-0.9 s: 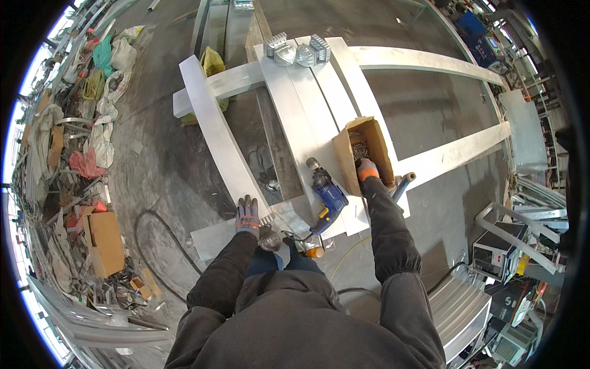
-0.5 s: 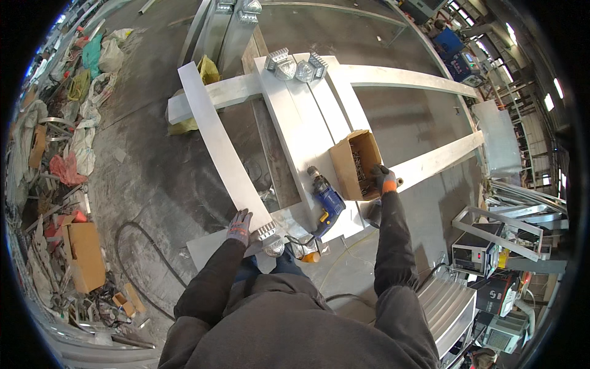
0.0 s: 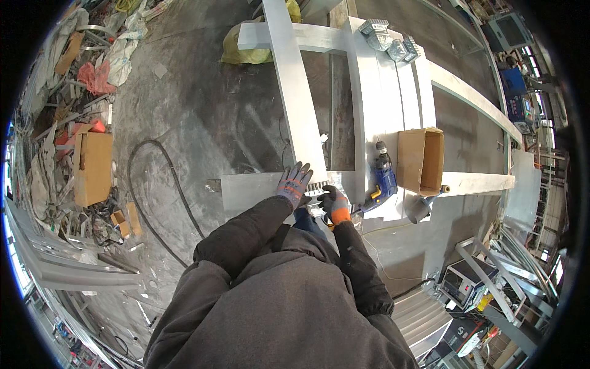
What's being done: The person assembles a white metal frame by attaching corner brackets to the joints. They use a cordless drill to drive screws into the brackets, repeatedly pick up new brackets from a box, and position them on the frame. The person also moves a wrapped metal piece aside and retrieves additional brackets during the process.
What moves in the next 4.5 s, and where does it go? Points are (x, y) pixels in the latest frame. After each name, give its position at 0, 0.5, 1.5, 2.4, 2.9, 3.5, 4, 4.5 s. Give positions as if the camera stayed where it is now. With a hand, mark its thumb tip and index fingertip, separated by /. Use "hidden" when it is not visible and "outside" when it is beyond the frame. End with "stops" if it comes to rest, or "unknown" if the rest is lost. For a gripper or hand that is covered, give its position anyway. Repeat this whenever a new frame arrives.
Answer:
blue and black pneumatic rivet gun: (424, 205) (424, 205) (418, 193) (327, 201) (321, 198) (343, 209) (342, 206) (334, 201)
left hand: (306, 190)/(310, 170) (306, 189)/(310, 170) (287, 198)/(297, 178) (307, 192)/(311, 181) (308, 183)/(309, 180) (311, 188)/(318, 184) (315, 190)/(321, 186) (315, 191)/(325, 178)
right hand: (325, 195)/(323, 191) (311, 192)/(312, 188) (425, 187)/(425, 192) (319, 204)/(323, 197) (315, 202)/(319, 198) (330, 207)/(333, 200) (333, 207)/(337, 200) (325, 204)/(329, 198)

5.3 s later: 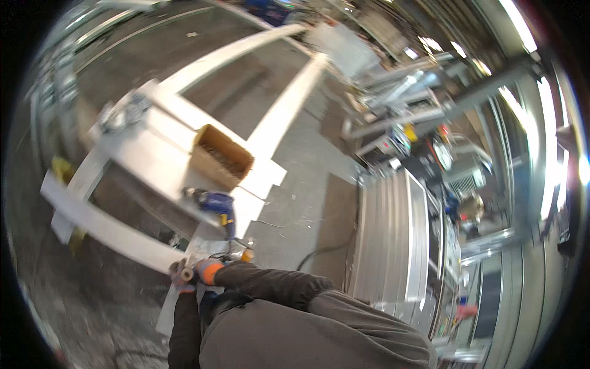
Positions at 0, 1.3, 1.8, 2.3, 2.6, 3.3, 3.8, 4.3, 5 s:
white metal post with ornamental silver cap: (112, 233) (112, 233) (112, 233) (123, 241) (121, 248) (102, 273) (82, 300) hidden hidden
blue and black pneumatic rivet gun: (194, 275) (282, 189) (266, 171) (266, 174) (259, 189) stops
left hand: (182, 262)/(181, 259) (187, 294)/(173, 293) (203, 284)/(189, 291) (202, 277)/(200, 274) (196, 288)/(197, 283) (159, 320)/(164, 305) (136, 361)/(133, 353) unknown
right hand: (201, 277)/(200, 273) (272, 169)/(275, 169) (265, 160)/(266, 153) (267, 165)/(267, 161) (286, 159)/(288, 153) (134, 271)/(133, 286) (108, 323)/(102, 316) (47, 301)/(49, 309) unknown

